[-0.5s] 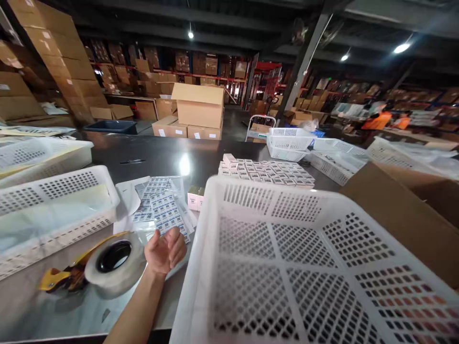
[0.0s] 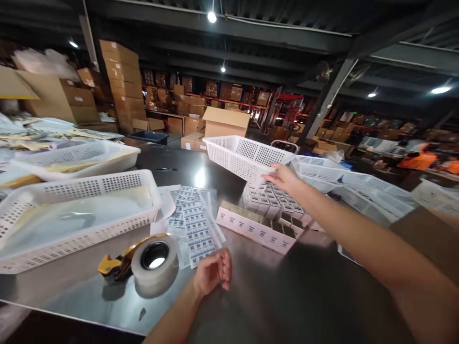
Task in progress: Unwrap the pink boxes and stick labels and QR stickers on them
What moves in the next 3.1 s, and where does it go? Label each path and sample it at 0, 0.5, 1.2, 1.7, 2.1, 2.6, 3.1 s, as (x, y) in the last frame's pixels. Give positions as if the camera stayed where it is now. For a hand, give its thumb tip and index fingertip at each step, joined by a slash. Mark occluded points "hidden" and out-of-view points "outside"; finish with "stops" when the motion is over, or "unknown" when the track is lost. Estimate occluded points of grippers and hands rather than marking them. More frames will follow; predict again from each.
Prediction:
row of pink boxes with QR stickers: (256, 227) (256, 227) (256, 227) (320, 234) (318, 241) (299, 240) (299, 240)
pair of pink boxes with gold tops: (293, 225) (293, 225) (293, 225) (293, 225) (293, 225) (289, 221) (353, 228)
left hand: (220, 253)/(227, 266) (222, 250)/(230, 261) (210, 210)/(208, 208) (239, 212)/(236, 213) (251, 225)/(251, 227) (247, 226)/(249, 227) (246, 227)/(248, 228)

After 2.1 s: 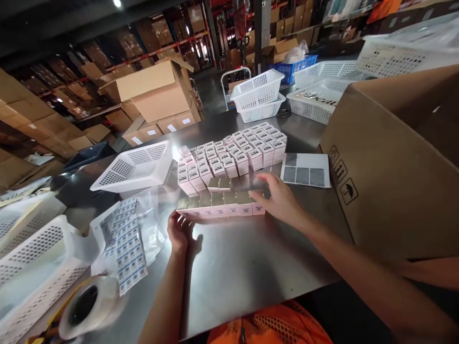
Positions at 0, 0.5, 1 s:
row of pink boxes with QR stickers: (221, 204) (207, 211) (207, 211)
pair of pink boxes with gold tops: (219, 184) (216, 184) (236, 178)
right hand: (251, 191)/(253, 177) (217, 192)/(217, 187) (241, 190)/(232, 168)

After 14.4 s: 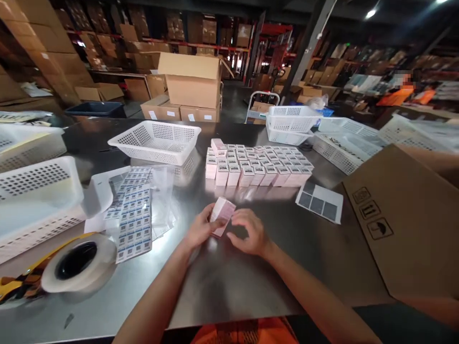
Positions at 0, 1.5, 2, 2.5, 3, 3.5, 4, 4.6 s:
small pink box: (222, 216) (213, 226) (226, 224) (266, 221) (277, 211) stops
small pink box: (246, 176) (246, 176) (246, 176) (246, 176) (245, 174) (220, 224) (224, 228) (215, 230)
clear plastic wrapper: (222, 216) (208, 232) (196, 221) (208, 252) stops
clear plastic wrapper: hidden hidden hidden hidden hidden (220, 223) (224, 226) (212, 229)
left hand: (225, 219)/(223, 208) (201, 208)/(199, 222) (210, 211)/(198, 222) (181, 200)/(171, 198) (208, 207)/(209, 219) (221, 230)/(218, 216) (222, 227)/(213, 213) (203, 208)/(200, 218)
right hand: (227, 229)/(226, 221) (234, 252)/(232, 249) (231, 242)/(232, 222) (273, 213)/(260, 213) (247, 181)/(243, 174) (235, 227)/(232, 214) (236, 227)/(234, 228) (239, 233)/(246, 238)

